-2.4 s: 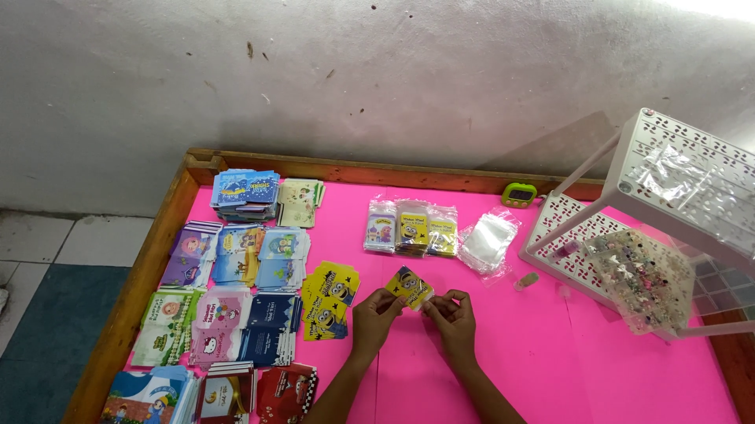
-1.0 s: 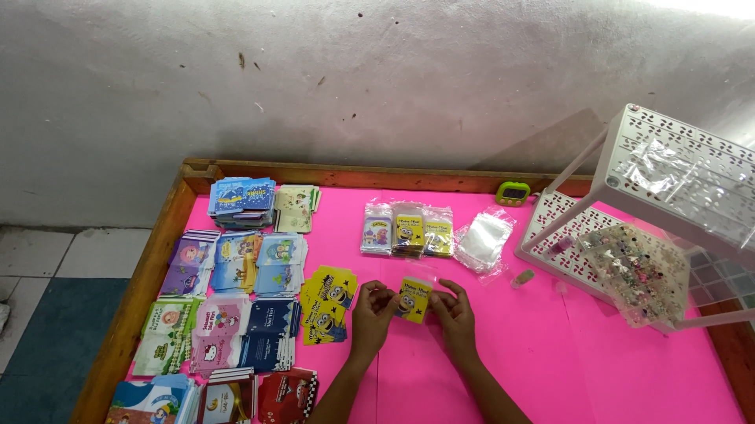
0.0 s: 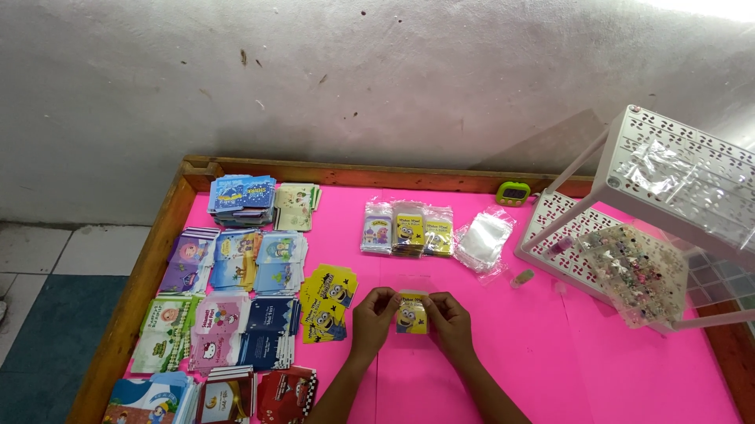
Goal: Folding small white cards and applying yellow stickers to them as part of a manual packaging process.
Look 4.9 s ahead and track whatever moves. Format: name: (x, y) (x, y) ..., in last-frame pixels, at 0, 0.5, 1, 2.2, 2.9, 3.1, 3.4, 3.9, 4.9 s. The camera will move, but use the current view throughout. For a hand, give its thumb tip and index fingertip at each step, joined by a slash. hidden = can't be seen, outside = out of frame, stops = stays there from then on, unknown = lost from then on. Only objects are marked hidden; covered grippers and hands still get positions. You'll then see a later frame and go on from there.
folded yellow Minion envelope: (412, 313) (409, 294) (413, 290) (417, 284) (414, 321) (411, 320) (409, 319) (399, 327) (419, 292)
right hand: (428, 303)/(424, 302) (417, 312)/(418, 299) (427, 305)/(425, 300) (428, 306)/(441, 287) (425, 310)/(415, 306) (420, 310)/(412, 310) (422, 309)/(414, 309) (412, 325)/(414, 330) (433, 301)/(428, 300)

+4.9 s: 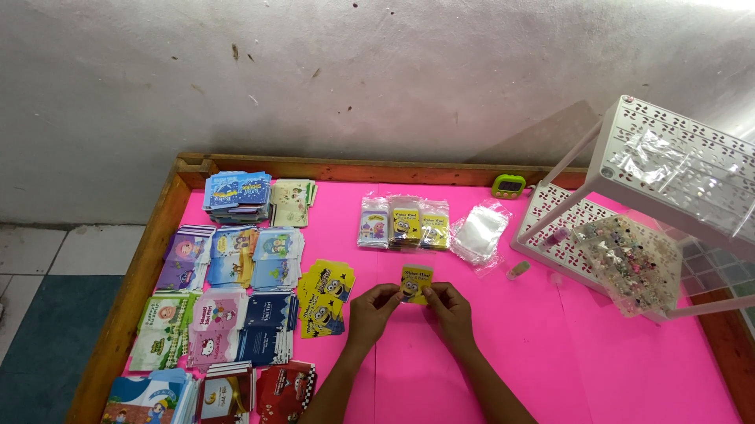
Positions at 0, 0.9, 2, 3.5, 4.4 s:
folded yellow Minion envelope: (415, 285) (406, 277) (434, 231) stops
left hand: (399, 299)/(399, 290) (397, 297)/(395, 289) (396, 295)/(398, 291) (339, 278)/(333, 281) (346, 282)/(338, 288)
right hand: (429, 293)/(425, 293) (422, 298)/(421, 295) (445, 244)/(451, 241) (430, 303)/(431, 298) (431, 301)/(432, 297)

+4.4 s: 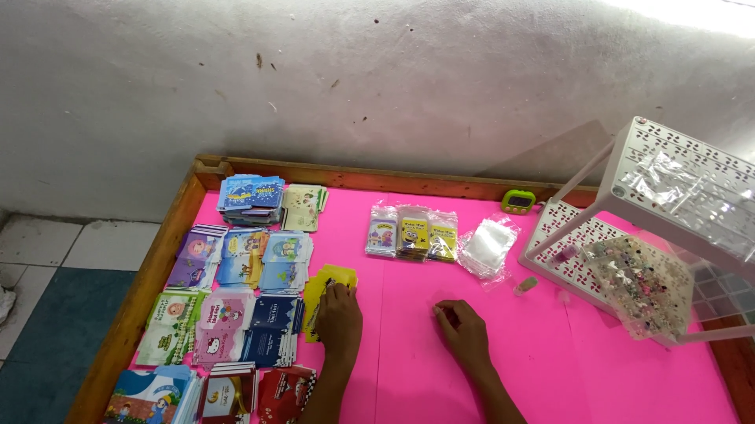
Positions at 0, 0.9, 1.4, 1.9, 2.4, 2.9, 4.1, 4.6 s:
yellow Minion card with white back: (328, 300) (419, 302) (420, 324) (409, 310) (411, 318) stops
glue stick: (526, 285) (526, 285) (521, 284) (481, 296) (438, 303) (436, 320) (433, 308) (438, 311)
left hand: (353, 289)/(345, 294) (413, 315)/(392, 281) (415, 330)/(401, 296) (397, 309)/(402, 301) (400, 315)/(406, 307) stops
right hand: (437, 312)/(438, 308) (445, 308)/(448, 301) (504, 285)/(521, 279) (475, 297)/(481, 291) (433, 309)/(436, 296) (433, 323)/(433, 316) (431, 318)/(432, 300) (434, 321)/(434, 305)

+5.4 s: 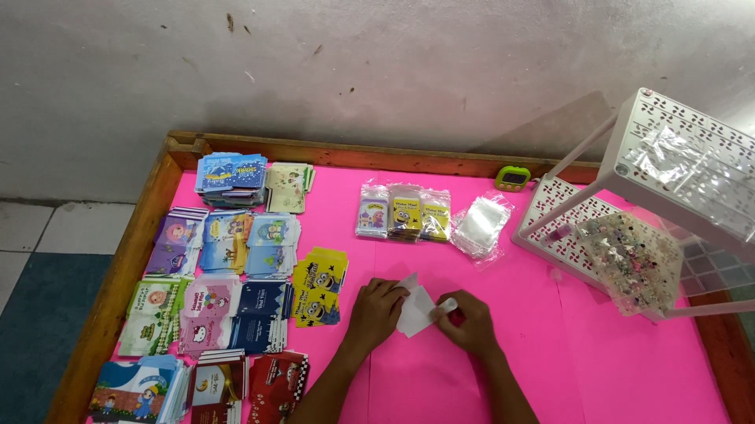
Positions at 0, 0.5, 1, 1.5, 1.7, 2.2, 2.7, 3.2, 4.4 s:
glue stick: (444, 309) (434, 297) (435, 291) (420, 322) (445, 303) (440, 298) (432, 288) (439, 301) (518, 265)
left hand: (401, 301)/(406, 292) (401, 302)/(406, 293) (402, 301)/(407, 293) (403, 302)/(407, 293) (401, 301)/(406, 293) (401, 301)/(405, 293) (402, 301)/(406, 293) (401, 301)/(405, 293) (423, 312)/(422, 288)
right hand: (434, 312)/(439, 304) (432, 306)/(433, 290) (433, 300)/(433, 283) (418, 331)/(416, 321) (439, 306)/(442, 298) (435, 302)/(440, 293) (428, 294)/(434, 283) (435, 305)/(437, 295) (505, 271)/(520, 260)

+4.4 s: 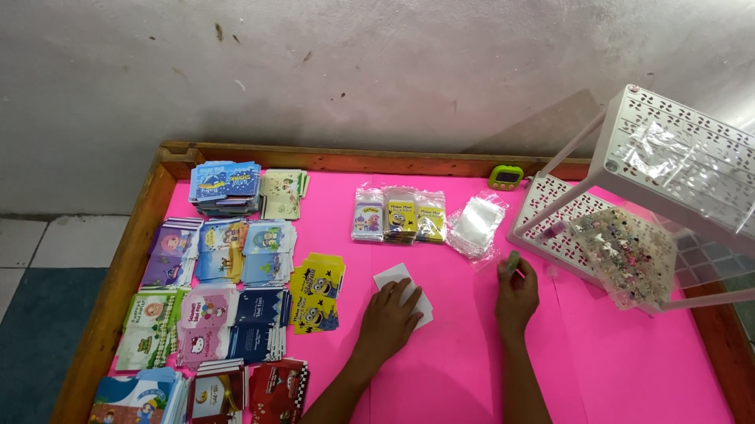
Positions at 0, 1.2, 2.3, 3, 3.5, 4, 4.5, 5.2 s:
left hand: (420, 313)/(418, 290) (420, 338)/(424, 298) (417, 324)/(426, 311) (405, 317)/(405, 314) (405, 314)/(404, 310) (403, 312)/(405, 309) (403, 312)/(407, 315) (391, 339)/(401, 316)
right hand: (500, 269)/(514, 258) (429, 305)/(425, 291) (430, 298)/(426, 288) (428, 320)/(425, 313) (426, 315)/(428, 313) (427, 306)/(429, 304) (422, 313)/(426, 307) (418, 334)/(412, 318)

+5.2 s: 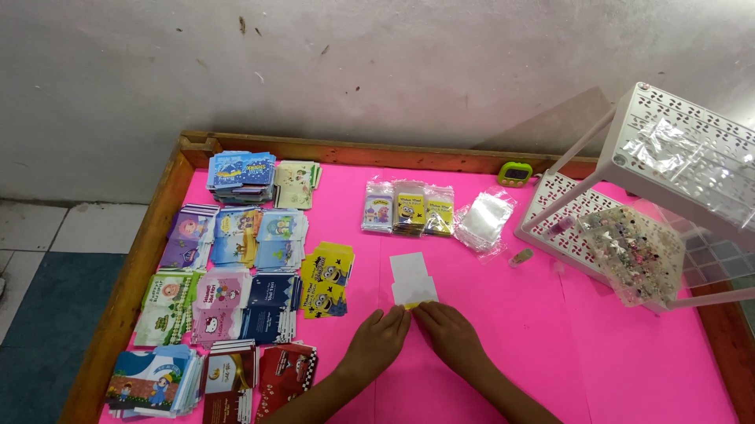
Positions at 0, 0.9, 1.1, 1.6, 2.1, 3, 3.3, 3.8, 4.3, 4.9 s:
yellow Minion card with white back: (412, 281) (411, 281) (411, 281) (413, 283) (408, 283) (412, 280) (410, 281) (411, 284) (409, 312) (409, 314)
left hand: (395, 330)/(406, 308) (399, 334)/(404, 310) (399, 334)/(405, 311) (402, 327)/(409, 306) (394, 321)/(401, 310) (399, 305)/(397, 300) (403, 310)/(398, 301) (390, 299)/(406, 291) (412, 317)/(408, 311) (411, 309)/(413, 293)
right hand: (423, 327)/(417, 310) (421, 336)/(414, 311) (429, 335)/(420, 311) (432, 326)/(424, 308) (448, 317)/(441, 304) (426, 308)/(437, 308) (429, 308)/(439, 308) (438, 298)/(449, 299) (441, 307)/(444, 295) (431, 312)/(426, 291)

